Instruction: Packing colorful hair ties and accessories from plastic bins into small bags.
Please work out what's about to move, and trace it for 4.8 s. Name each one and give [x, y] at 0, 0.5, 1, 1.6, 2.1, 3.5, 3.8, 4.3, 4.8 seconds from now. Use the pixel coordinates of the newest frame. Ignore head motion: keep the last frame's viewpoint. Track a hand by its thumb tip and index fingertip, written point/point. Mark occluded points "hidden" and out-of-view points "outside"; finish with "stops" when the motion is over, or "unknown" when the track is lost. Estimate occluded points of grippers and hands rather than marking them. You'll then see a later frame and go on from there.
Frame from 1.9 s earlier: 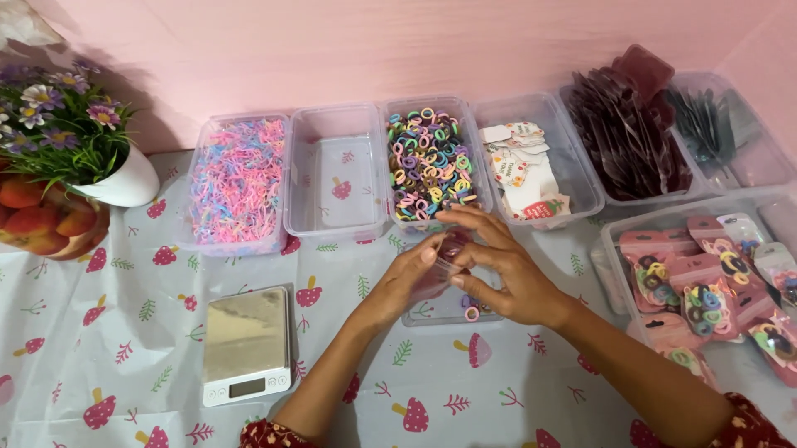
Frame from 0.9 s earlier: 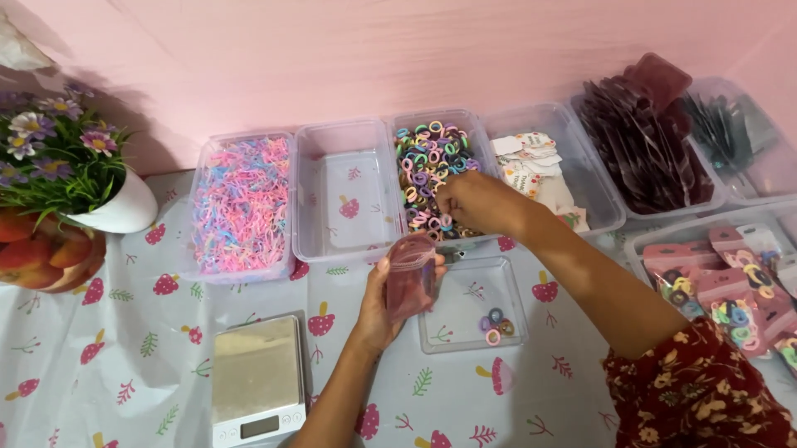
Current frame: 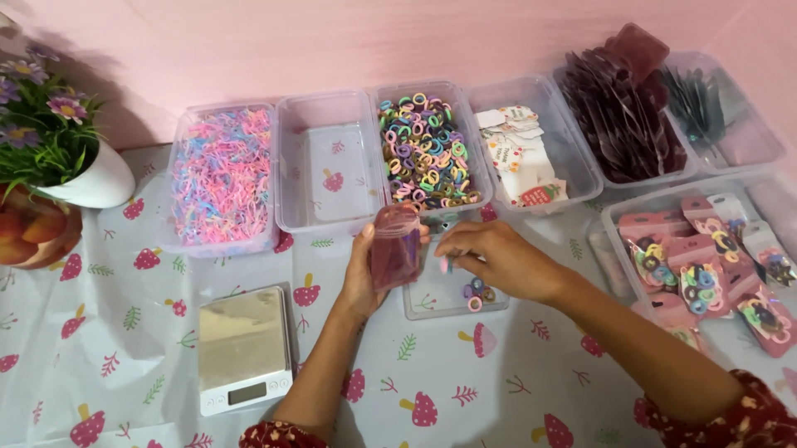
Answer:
pink zip pouch: [395, 246] [394, 250] [400, 252] [435, 275] [403, 252] [398, 250] [426, 261] [405, 253] [407, 253]
blue hair tie: hidden [453, 282] [452, 283] [447, 244] [412, 278] [406, 275] [427, 287] [409, 277] [405, 278]
mint green hair tie: hidden [472, 283] [472, 283] [472, 283] [457, 278] [407, 260] [434, 273] [413, 262] [411, 263]
pink hair tie: [443, 264] [437, 304] stops
left hand: [370, 220]/[415, 218] [374, 220]/[415, 220] [379, 222]/[410, 212] [426, 246]/[455, 226] [376, 227]/[411, 212] [373, 224]/[413, 211] [410, 237]/[448, 218] [385, 230]/[420, 210] [397, 230]/[428, 219]
right hand: [455, 261]/[438, 258] [461, 251]/[466, 254] [458, 282]/[459, 274] [458, 239]/[446, 228] [466, 275]/[463, 277] [449, 257]/[442, 259] [465, 231]/[456, 235] [460, 259]/[450, 257] [464, 251]/[453, 249]

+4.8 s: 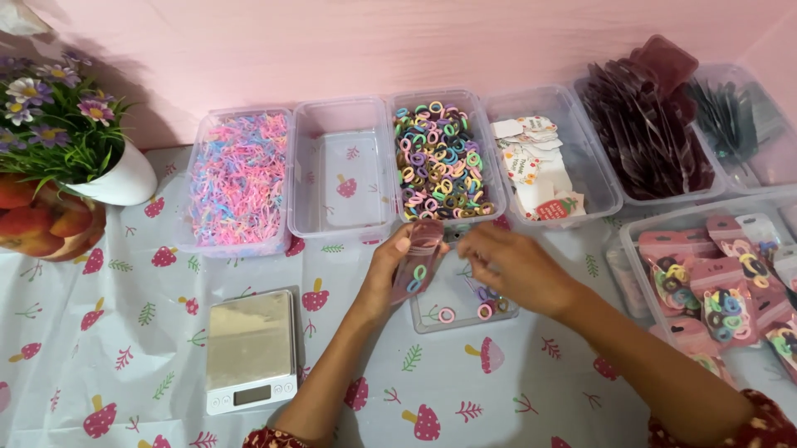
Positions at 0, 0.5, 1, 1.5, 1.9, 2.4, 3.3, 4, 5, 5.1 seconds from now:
pink zip pouch: [417, 261] [435, 275] [397, 256] [409, 261] [409, 260] [437, 276] [428, 268] [409, 258] stops
blue hair tie: [413, 286] [435, 303] [402, 284] [410, 289] [409, 286] [438, 300] [427, 293] [418, 285] stops
mint green hair tie: [420, 273] [441, 289] [407, 269] [416, 274] [415, 272] [445, 287] [433, 280] [421, 270] stops
dark teal hair tie: [491, 295] [491, 295] [491, 295] [491, 295] [491, 295] [491, 295] [458, 254] hidden hidden hidden
purple hair tie: [483, 294] [483, 294] [483, 294] [483, 294] [483, 294] [483, 294] [483, 294] [483, 294] [459, 302] [457, 302]
brown hair tie: hidden hidden [451, 266] [470, 252] [483, 242] [461, 243] [418, 282] [404, 274] stops
left hand: [408, 238]/[440, 228] [421, 248]/[454, 241] [373, 217]/[421, 220] [388, 227]/[427, 226] [393, 230]/[425, 221] [417, 240]/[453, 232] [413, 240]/[446, 231] [381, 227]/[424, 220] stops
right hand: [475, 261]/[464, 260] [489, 234]/[483, 230] [467, 246]/[449, 235] [485, 252]/[482, 249] [493, 250]/[486, 247] [476, 248]/[463, 238] [480, 254]/[465, 250] [473, 284]/[467, 280] [465, 309]/[459, 303] [465, 307]/[458, 305]

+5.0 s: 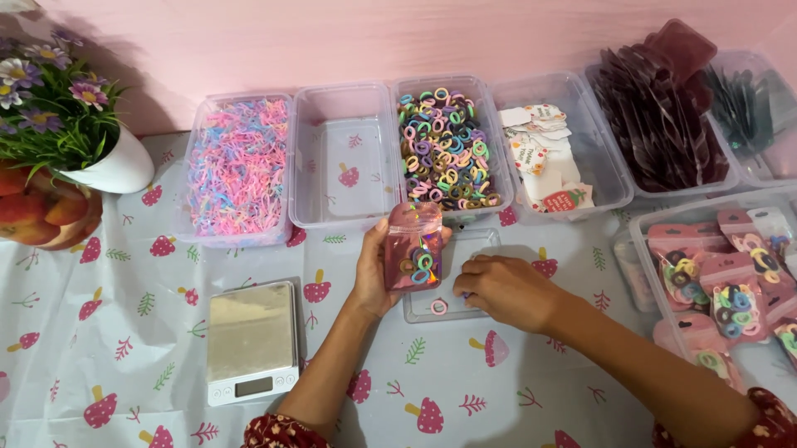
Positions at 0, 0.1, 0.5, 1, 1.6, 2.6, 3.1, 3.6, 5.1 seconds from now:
pink zip pouch: [413, 248] [414, 248] [434, 259] [415, 249] [411, 251] [412, 251] stops
mint green hair tie: [425, 261] [425, 262] [438, 275] [428, 262] [424, 263] [425, 265] stops
pink hair tie: [438, 306] [438, 306] [438, 306] [438, 306] [443, 300] [423, 275] [411, 260] stops
purple hair tie: [466, 295] [464, 295] [461, 245] hidden hidden hidden hidden hidden hidden
olive brown hair tie: [505, 303] [505, 303] [505, 303] [505, 303] hidden [485, 285] [482, 283] [466, 235] hidden
brown hair tie: [406, 265] [408, 266] [422, 276] [414, 272] stops
left hand: [388, 217]/[430, 212] [385, 217]/[431, 212] [420, 237]/[457, 214] [387, 219]/[422, 218] [380, 219]/[427, 214] [378, 221]/[430, 215] [388, 223]/[437, 214] [391, 220]/[433, 213] [395, 218]/[432, 210]
right hand: [469, 301]/[464, 295] [470, 300]/[463, 297] [485, 247]/[473, 245] [474, 261]/[460, 255] [458, 297]/[451, 297] [493, 291]/[485, 283] [487, 281]/[485, 279] [480, 247]/[465, 236] [470, 219]/[460, 222]

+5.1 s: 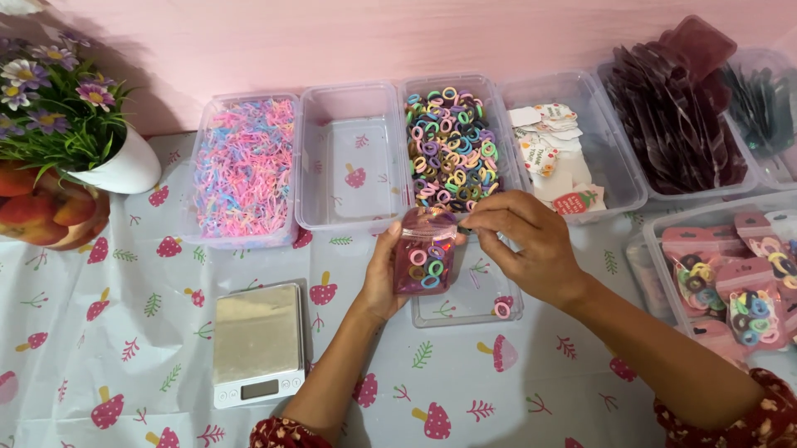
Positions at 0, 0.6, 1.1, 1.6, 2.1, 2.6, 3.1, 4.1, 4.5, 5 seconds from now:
pink zip pouch: [425, 253] [439, 262] [438, 262] [423, 251] [436, 260] [424, 254] [420, 250] [438, 261] [445, 268] [446, 263]
blue hair tie: [430, 283] [437, 288] [436, 288] [430, 280] [434, 286] [430, 284] [428, 280] [437, 288] [444, 295] [448, 291]
mint green hair tie: [436, 269] [446, 276] [445, 276] [434, 265] [442, 274] [436, 270] [432, 266] [444, 277] [453, 284] [455, 278]
pink hair tie: [417, 256] [432, 266] [431, 266] [416, 255] [428, 265] [417, 259] [414, 256] [430, 268] stops
pink hair tie: [502, 310] [502, 310] [502, 310] [500, 309] [464, 232] [437, 239] [433, 233] hidden hidden hidden
left hand: [401, 219]/[439, 211] [427, 235]/[462, 228] [424, 231]/[457, 222] [393, 221]/[437, 211] [420, 232]/[457, 224] [393, 222]/[434, 220] [388, 216]/[428, 207] [421, 230]/[455, 223] [435, 240]/[468, 228] [428, 234]/[464, 222]
right hand: [478, 220]/[468, 224] [471, 228]/[459, 233] [461, 234]/[448, 240] [501, 304]/[500, 304] [475, 234]/[465, 232] [487, 201]/[478, 195] [465, 196]/[463, 179] [474, 239]/[453, 236] [472, 241]/[463, 240] [482, 228]/[460, 236]

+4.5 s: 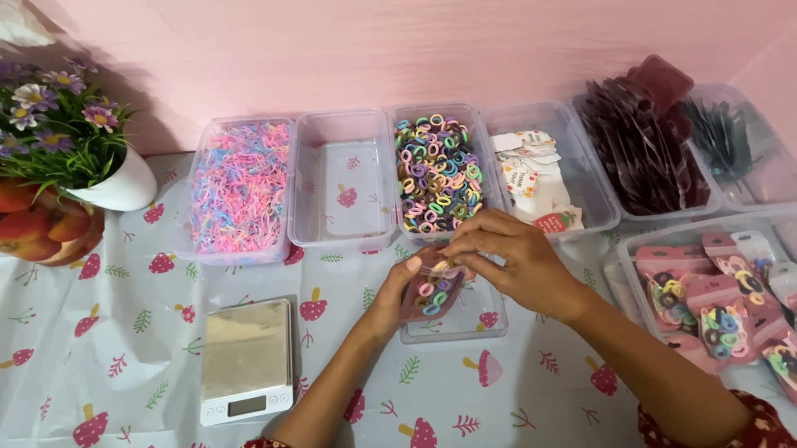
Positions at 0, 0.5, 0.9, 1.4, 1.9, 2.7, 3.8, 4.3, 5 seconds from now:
pink zip pouch: [432, 284] [432, 278] [428, 274] [424, 269] [419, 269] [464, 255] [443, 293] [445, 294] [437, 288]
small printed paper card: hidden hidden hidden hidden hidden [518, 180] [464, 257] [453, 273] [432, 288]
blue hair tie: [431, 310] [435, 305] [430, 298] [426, 298] [425, 299] [465, 284] [438, 320] stops
mint green hair tie: [440, 299] [441, 293] [436, 287] [431, 286] [428, 286] [470, 271] [446, 308] stops
pink hair tie: [426, 289] [422, 285] [421, 281] [413, 279] [410, 278] [453, 264] [430, 300] [434, 297] [426, 298]
pale yellow hair tie: [441, 266] [435, 267] [431, 264] [424, 260] [418, 259] [464, 245] [443, 285] [446, 286] [438, 285]
left hand: [422, 256]/[454, 245] [415, 250]/[449, 240] [411, 246]/[445, 237] [403, 241]/[443, 238] [390, 238]/[439, 238] [445, 223]/[488, 223] [425, 258]/[469, 266] [435, 263]/[467, 264] [416, 252]/[457, 259]
right hand: [456, 257]/[447, 255] [465, 245]/[445, 252] [447, 258]/[432, 250] [455, 247]/[444, 227] [530, 187]/[525, 180] [520, 182]/[524, 169] [476, 251]/[467, 242] [470, 257]/[450, 253] [453, 276]/[434, 256]

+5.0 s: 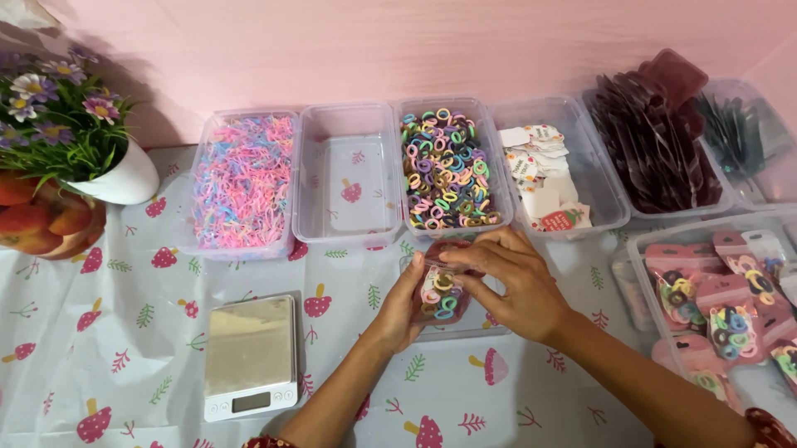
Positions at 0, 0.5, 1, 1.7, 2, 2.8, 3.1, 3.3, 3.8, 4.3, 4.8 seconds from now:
pink zip pouch: [442, 286] [446, 290] [446, 287] [443, 279] [447, 283] [447, 269] [511, 223] [687, 256] [731, 273] stops
small printed paper card: [436, 286] [435, 298] [439, 299] [444, 292] [449, 295] [456, 275] [528, 233] hidden hidden hidden hidden
mint green hair tie: [448, 302] [450, 307] [451, 309] [452, 300] [464, 299] hidden hidden hidden hidden hidden hidden
left hand: [420, 250]/[461, 256] [428, 248]/[471, 257] [423, 260]/[463, 260] [451, 265]/[449, 255] [448, 265]/[444, 260] [396, 249]/[407, 228] [400, 253]/[403, 233] [402, 254]/[405, 231] [404, 253]/[405, 233] [402, 255]/[400, 240] [371, 261]/[372, 252]
right hand: [458, 274]/[440, 254] [448, 292]/[436, 251] [451, 290]/[435, 232] [464, 272]/[456, 236] [465, 265]/[461, 233] [472, 254]/[466, 222] [560, 209]/[565, 204] [762, 248]/[785, 216] [780, 271]/[788, 244] [764, 181]/[758, 164] [710, 141]/[713, 127]

